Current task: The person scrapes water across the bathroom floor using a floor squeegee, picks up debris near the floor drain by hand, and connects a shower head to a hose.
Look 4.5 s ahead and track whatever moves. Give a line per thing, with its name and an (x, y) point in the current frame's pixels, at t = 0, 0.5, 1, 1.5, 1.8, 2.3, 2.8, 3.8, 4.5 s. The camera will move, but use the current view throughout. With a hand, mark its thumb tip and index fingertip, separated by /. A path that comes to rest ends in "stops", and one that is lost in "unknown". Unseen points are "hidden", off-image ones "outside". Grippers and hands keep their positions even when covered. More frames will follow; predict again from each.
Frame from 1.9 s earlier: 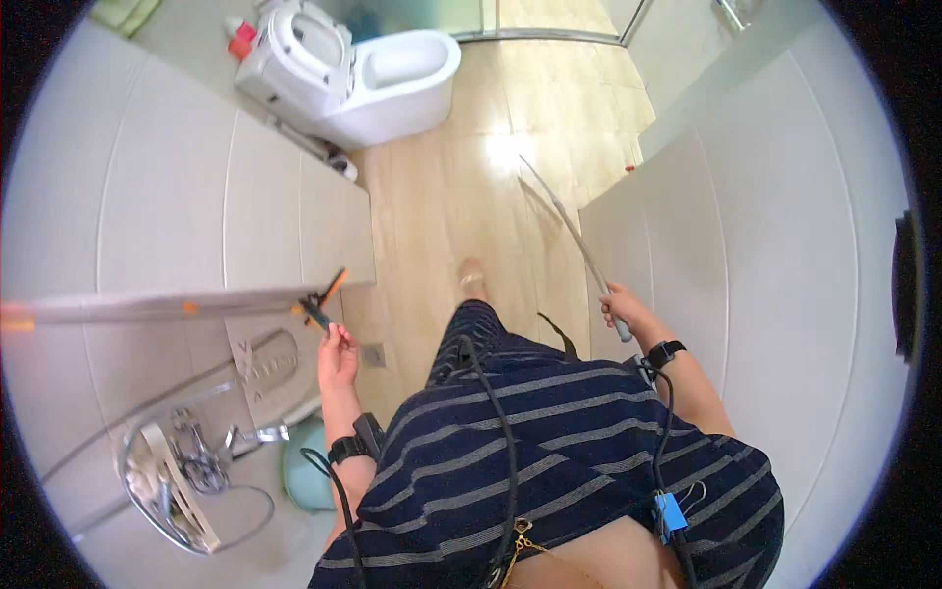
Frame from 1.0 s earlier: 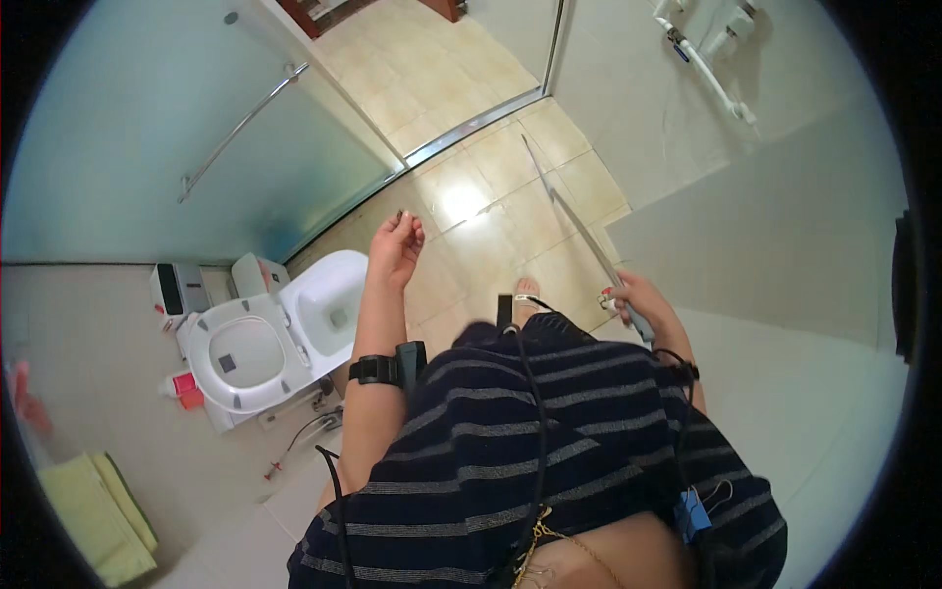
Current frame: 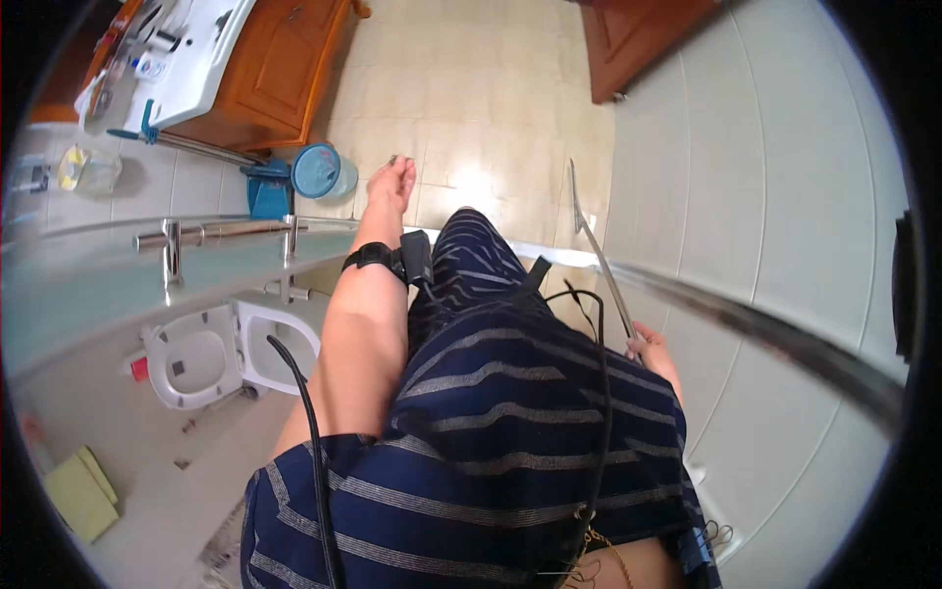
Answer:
long-handled grey floor squeegee: (601, 261) (584, 147) (530, 76) (530, 58) (536, 62) (513, 63) (514, 40) (514, 195) (426, 357)
small dark clump of debris: (393, 159) (306, 171) hidden hidden hidden hidden hidden hidden hidden
left hand: (401, 155)/(402, 157) (308, 161)/(303, 166) (263, 170)/(264, 174) (251, 176)/(248, 174) (249, 171)/(252, 172) (278, 202)/(278, 203) (364, 168)/(364, 173) (566, 373)/(558, 372) (559, 467)/(556, 463)
right hand: (628, 340)/(634, 322) (648, 219)/(649, 204) (629, 119)/(620, 105) (628, 95)/(619, 84) (629, 98)/(621, 89) (614, 94)/(606, 86) (594, 69)/(586, 65) (604, 106)/(586, 106) (457, 302)/(447, 304)

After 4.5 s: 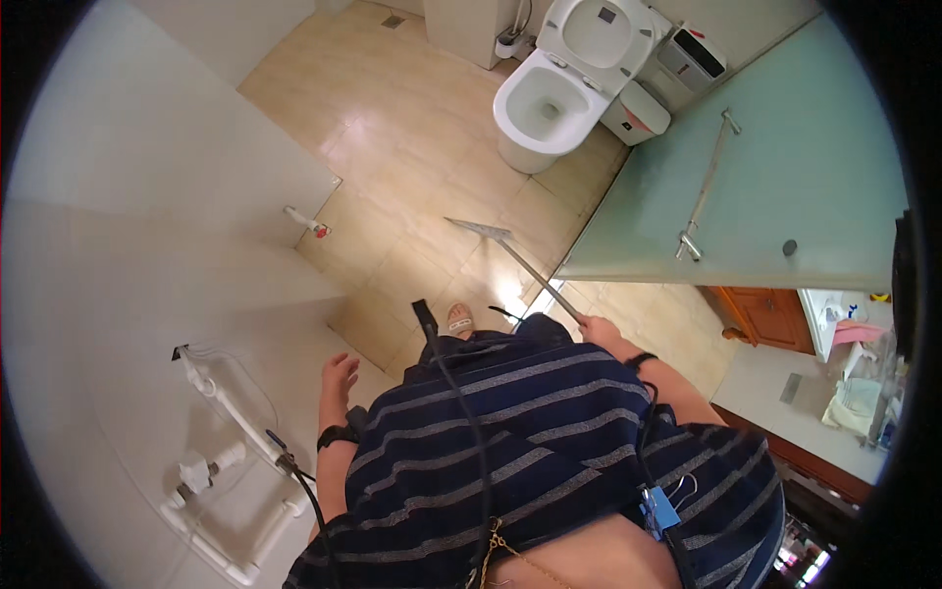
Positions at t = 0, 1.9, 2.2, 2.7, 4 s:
long-handled grey floor squeegee: (533, 272) (481, 31) (479, 15) (401, 24) (378, 97)
left hand: (356, 357)/(350, 349) (319, 42)/(321, 47) (298, 50)/(301, 58) (285, 26)/(287, 29) outside
right hand: (581, 325)/(575, 313) (482, 37)/(484, 40) (467, 28)/(465, 27) (373, 34)/(391, 39) (347, 94)/(355, 103)

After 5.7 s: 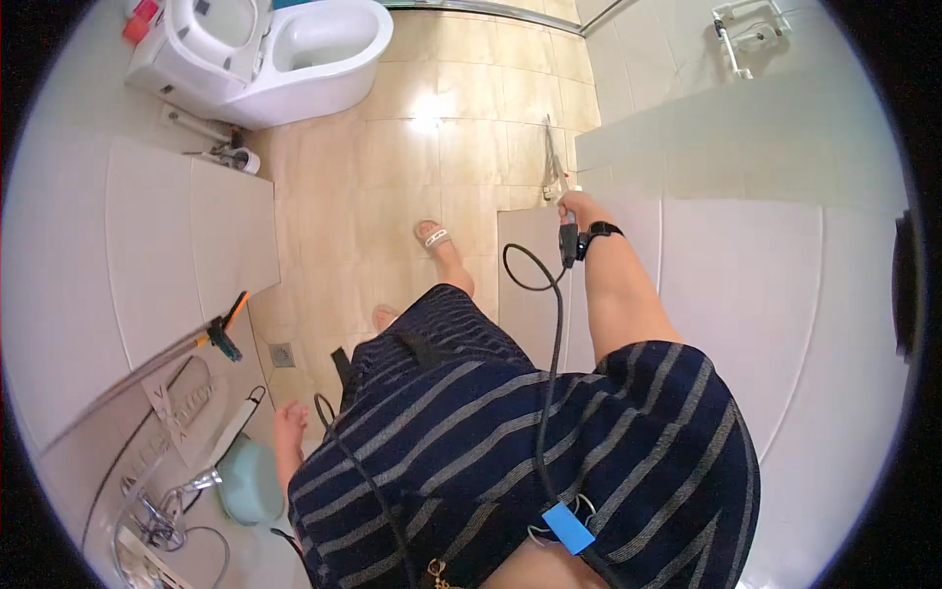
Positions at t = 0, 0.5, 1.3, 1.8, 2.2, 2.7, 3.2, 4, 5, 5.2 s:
long-handled grey floor squeegee: (559, 171) (498, 157) (515, 127) (584, 95) (577, 71) (596, 49) (571, 32) (557, 26) outside outside
left hand: (299, 406)/(298, 398) (325, 352)/(328, 346) (314, 303)/(314, 307) (288, 147)/(291, 145) (317, 171)/(316, 170) (380, 100)/(375, 102) (394, 106)/(390, 107) (402, 147)/(399, 150) (398, 46)/(395, 51) (397, 25)/(394, 27)
right hand: (560, 203)/(559, 204) (545, 219)/(530, 200) (543, 184)/(534, 158) (584, 126)/(579, 122) (570, 94)/(569, 95) (616, 82)/(610, 77) (583, 63)/(579, 58) (621, 62)/(600, 49) (608, 20)/(589, 15) (611, 17)/(588, 7)

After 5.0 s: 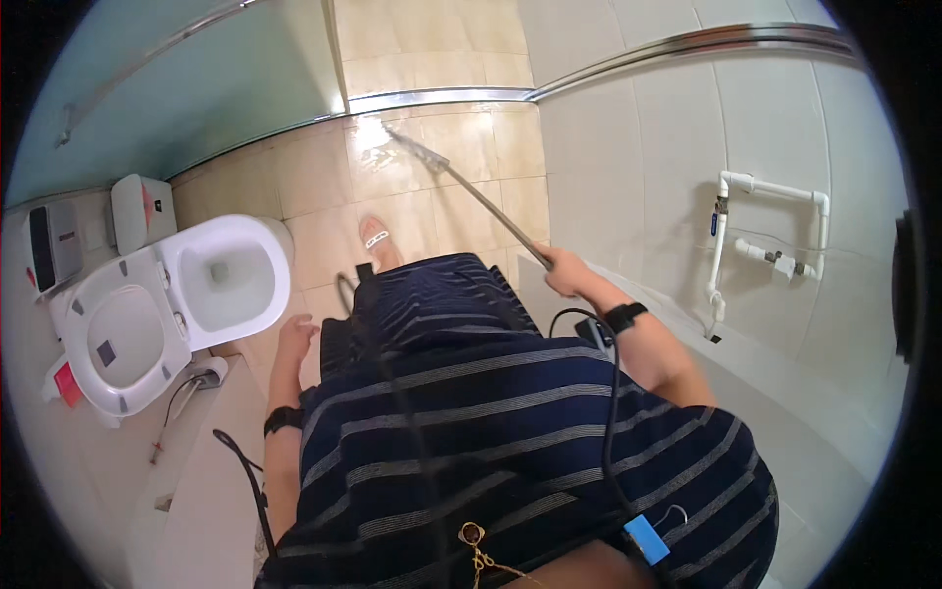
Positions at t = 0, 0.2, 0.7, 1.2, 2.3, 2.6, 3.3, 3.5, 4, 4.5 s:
long-handled grey floor squeegee: (492, 209) (479, 189) (490, 195) (563, 163) (619, 169) (594, 174) (528, 205) (503, 217) (439, 241) (367, 230)
left hand: (311, 323)/(310, 317) (300, 300)/(297, 289) (345, 356)/(342, 346) (411, 305)/(406, 293) (437, 338)/(429, 330) (448, 337)/(439, 329) (472, 362)/(463, 352) (463, 356)/(454, 348) (438, 394)/(431, 388) (392, 428)/(384, 419)
right hand: (554, 272)/(534, 239) (563, 250)/(536, 221) (576, 242)/(546, 219) (628, 212)/(605, 189) (635, 201)/(637, 201) (617, 205)/(614, 210) (591, 220)/(569, 201) (584, 226)/(559, 208) (527, 251)/(494, 226) (431, 253)/(416, 234)

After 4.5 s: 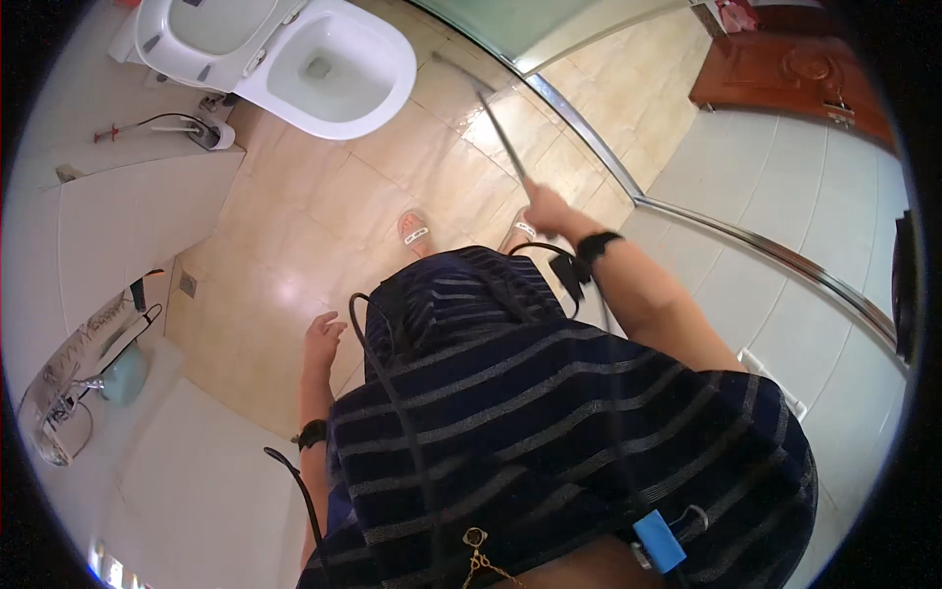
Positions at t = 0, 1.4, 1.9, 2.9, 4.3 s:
long-handled grey floor squeegee: (505, 143) (605, 239) (429, 281) (397, 321) (325, 319)
left hand: (340, 323)/(336, 310) (328, 308)/(330, 295) (234, 276)/(241, 268) (228, 290)/(233, 282) (213, 360)/(217, 350)
right hand: (535, 206)/(532, 184) (601, 304)/(606, 276) (442, 382)/(445, 344) (382, 410)/(397, 375) (340, 395)/(344, 359)

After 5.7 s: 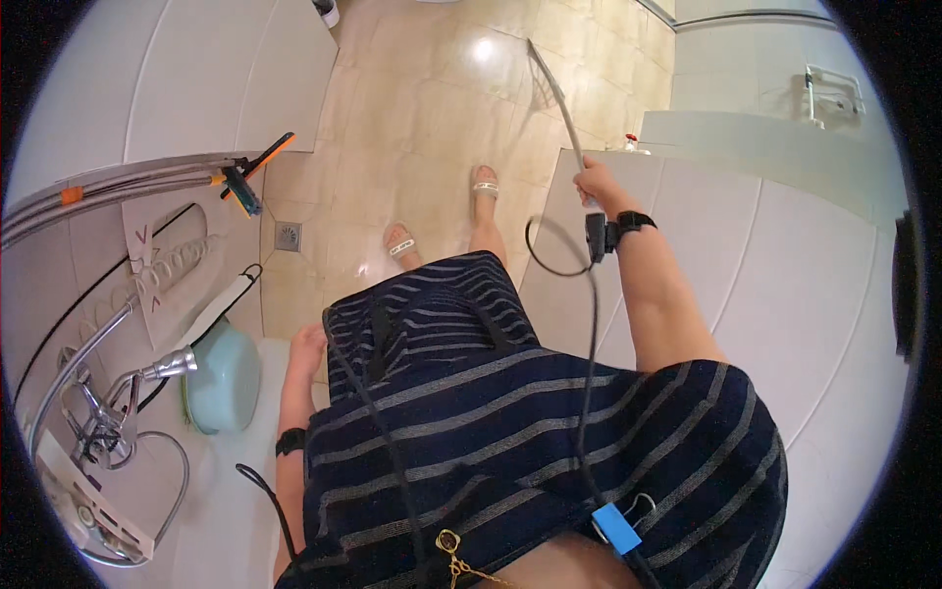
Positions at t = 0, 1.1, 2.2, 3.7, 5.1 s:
long-handled grey floor squeegee: (568, 125) (505, 127) (450, 290) (329, 344) (393, 228)
left hand: (323, 334)/(322, 324) (365, 375)/(365, 366) (351, 386)/(349, 373) (310, 407)/(309, 397) (384, 380)/(378, 372)
right hand: (576, 180)/(570, 165) (518, 184)/(513, 167) (492, 361)/(486, 326) (362, 391)/(359, 364) (470, 264)/(441, 235)

